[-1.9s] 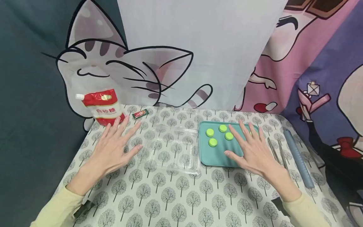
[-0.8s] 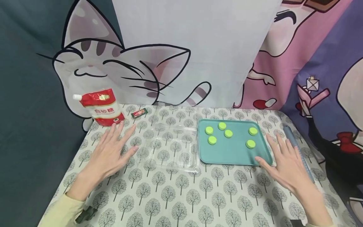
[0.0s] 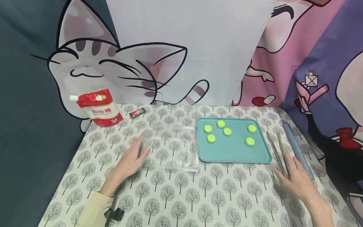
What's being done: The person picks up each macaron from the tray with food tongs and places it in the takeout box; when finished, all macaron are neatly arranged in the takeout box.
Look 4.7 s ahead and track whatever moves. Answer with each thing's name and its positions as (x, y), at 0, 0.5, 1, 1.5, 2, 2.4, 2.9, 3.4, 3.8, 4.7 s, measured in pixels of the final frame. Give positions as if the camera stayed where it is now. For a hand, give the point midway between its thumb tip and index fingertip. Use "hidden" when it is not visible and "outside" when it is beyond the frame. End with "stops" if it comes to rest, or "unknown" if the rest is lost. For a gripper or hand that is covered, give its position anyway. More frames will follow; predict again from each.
metal food tongs: (280, 154) (280, 154) (279, 154) (283, 153) (284, 154) (277, 155) (270, 161) (270, 157) (265, 152) (223, 141)
green macaron: (250, 141) (250, 141) (250, 141) (250, 141) (250, 141) (250, 141) (250, 141) (249, 135) (240, 127) (199, 122)
right hand: (282, 159) (286, 163) (290, 165) (295, 165) (297, 166) (292, 169) (282, 172) (282, 168) (275, 161) (237, 150)

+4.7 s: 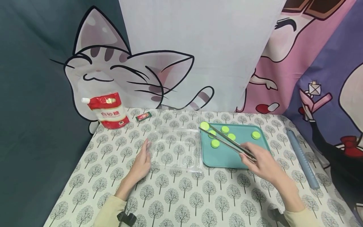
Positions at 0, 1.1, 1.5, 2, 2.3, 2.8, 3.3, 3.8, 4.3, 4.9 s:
metal food tongs: (229, 142) (185, 144) (181, 145) (185, 143) (195, 141) (226, 142) (239, 153) (240, 158) (240, 158) (233, 149)
green macaron: (204, 126) (165, 138) (162, 141) stops
green macaron: (215, 143) (215, 143) (215, 143) (215, 143) (215, 143) (215, 143) (215, 143) (215, 143) (216, 142) (206, 132)
right hand: (241, 154) (196, 150) (192, 151) (197, 149) (208, 150) (238, 153) (251, 165) (250, 168) (250, 169) (243, 161)

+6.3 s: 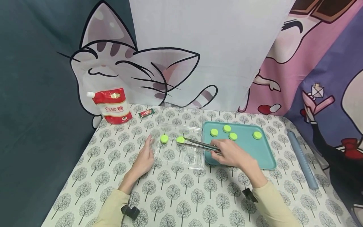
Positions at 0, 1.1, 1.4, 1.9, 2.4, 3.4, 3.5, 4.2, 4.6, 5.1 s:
metal food tongs: (202, 146) (240, 143) (250, 146) (255, 150) (255, 150) (226, 144) (222, 144) (212, 145) (211, 145) (220, 145)
green macaron: (233, 136) (233, 136) (233, 136) (233, 136) (234, 135) (200, 133) (196, 135) (192, 140) stops
right hand: (211, 152) (251, 154) (261, 156) (266, 160) (266, 161) (239, 154) (234, 153) (223, 152) (223, 152) (232, 152)

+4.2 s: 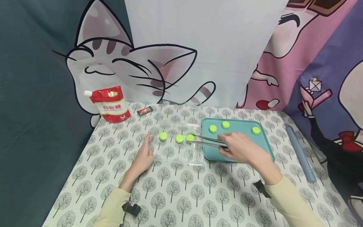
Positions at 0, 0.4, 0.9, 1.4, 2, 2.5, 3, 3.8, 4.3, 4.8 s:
metal food tongs: (210, 141) (209, 141) (218, 141) (233, 137) (234, 138) (234, 139) (236, 133) (212, 138) (194, 146) (184, 151)
green macaron: (213, 129) (213, 129) (213, 129) (213, 129) (213, 129) (213, 129) (214, 117) (186, 125) (169, 139) (161, 148)
right hand: (222, 148) (221, 148) (230, 148) (245, 147) (244, 147) (243, 148) (246, 144) (224, 148) (205, 154) (194, 156)

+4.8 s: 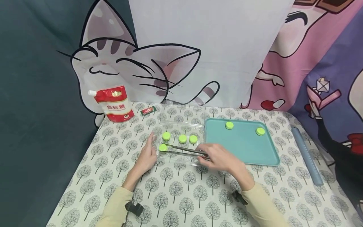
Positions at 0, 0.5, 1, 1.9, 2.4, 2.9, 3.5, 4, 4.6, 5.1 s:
metal food tongs: (187, 151) (188, 151) (204, 137) (239, 132) (246, 135) (248, 138) (249, 136) (244, 134) (222, 140) (209, 148)
green macaron: (229, 125) (229, 125) (229, 125) (229, 125) (229, 125) (229, 125) (230, 120) (221, 114) (196, 127) (183, 141)
right hand: (197, 156) (199, 155) (216, 147) (248, 142) (256, 145) (256, 146) (257, 146) (253, 145) (233, 150) (219, 156)

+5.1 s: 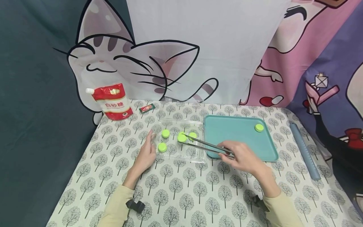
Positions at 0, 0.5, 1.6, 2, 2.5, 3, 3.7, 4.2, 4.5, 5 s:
metal food tongs: (208, 146) (202, 151) (223, 140) (244, 137) (261, 140) (272, 143) (271, 142) (266, 140) (258, 140) (243, 140)
green macaron: (182, 138) (179, 147) stops
green macaron: (259, 127) (259, 127) (259, 127) (259, 127) (259, 127) (259, 127) (258, 125) (246, 120) (237, 118) (216, 120)
right hand: (218, 153) (213, 156) (235, 150) (254, 148) (271, 151) (282, 154) (279, 154) (274, 153) (267, 152) (252, 152)

